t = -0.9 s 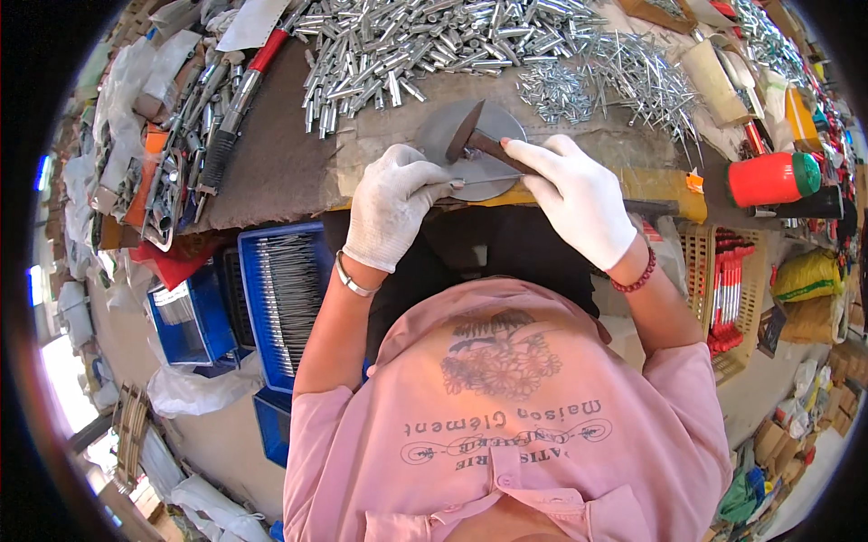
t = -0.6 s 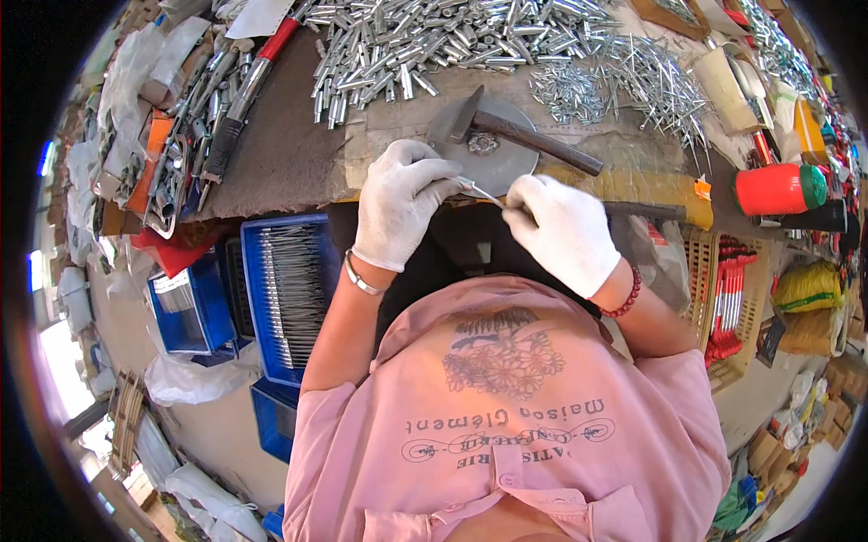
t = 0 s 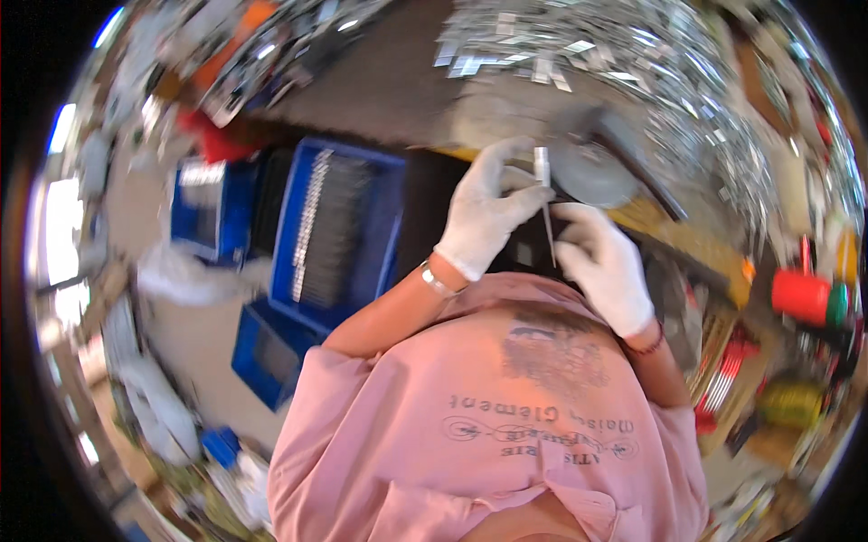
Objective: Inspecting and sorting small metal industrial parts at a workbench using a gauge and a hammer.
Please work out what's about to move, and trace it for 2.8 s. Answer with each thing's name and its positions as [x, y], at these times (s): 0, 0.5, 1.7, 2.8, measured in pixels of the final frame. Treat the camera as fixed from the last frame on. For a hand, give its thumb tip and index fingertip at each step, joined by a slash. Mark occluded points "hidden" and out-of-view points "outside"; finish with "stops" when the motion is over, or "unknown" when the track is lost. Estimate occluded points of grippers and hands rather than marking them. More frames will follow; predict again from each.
thin metal rod with sleeve end: [545, 198] [321, 270] hidden hidden
left hand: [540, 195]/[522, 151] [320, 264]/[307, 261] [524, 75]/[517, 55] [545, 103]/[568, 67]
right hand: [565, 246]/[563, 214] [636, 190]/[629, 164] [610, 212]/[598, 187] [734, 203]/[735, 190]

